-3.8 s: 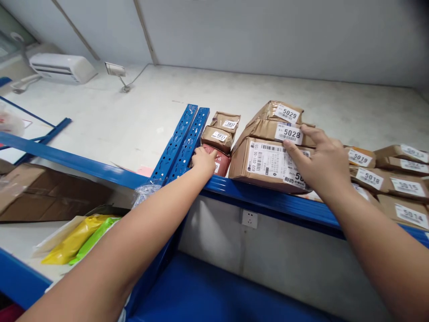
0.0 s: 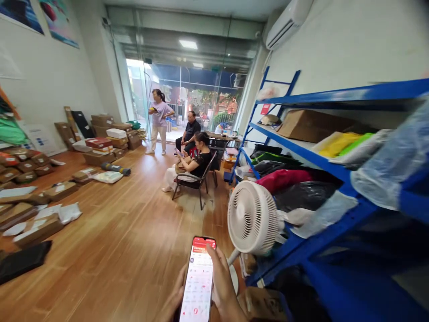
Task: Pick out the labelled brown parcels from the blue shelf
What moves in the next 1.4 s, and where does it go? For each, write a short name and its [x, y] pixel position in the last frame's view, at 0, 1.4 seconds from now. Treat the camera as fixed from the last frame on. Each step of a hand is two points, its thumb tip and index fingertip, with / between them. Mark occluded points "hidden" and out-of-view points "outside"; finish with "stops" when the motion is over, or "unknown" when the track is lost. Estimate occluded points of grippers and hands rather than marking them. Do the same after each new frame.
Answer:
smartphone: [199, 280] [129, 180]
right hand: [206, 242]/[202, 245] [128, 167]/[125, 168]

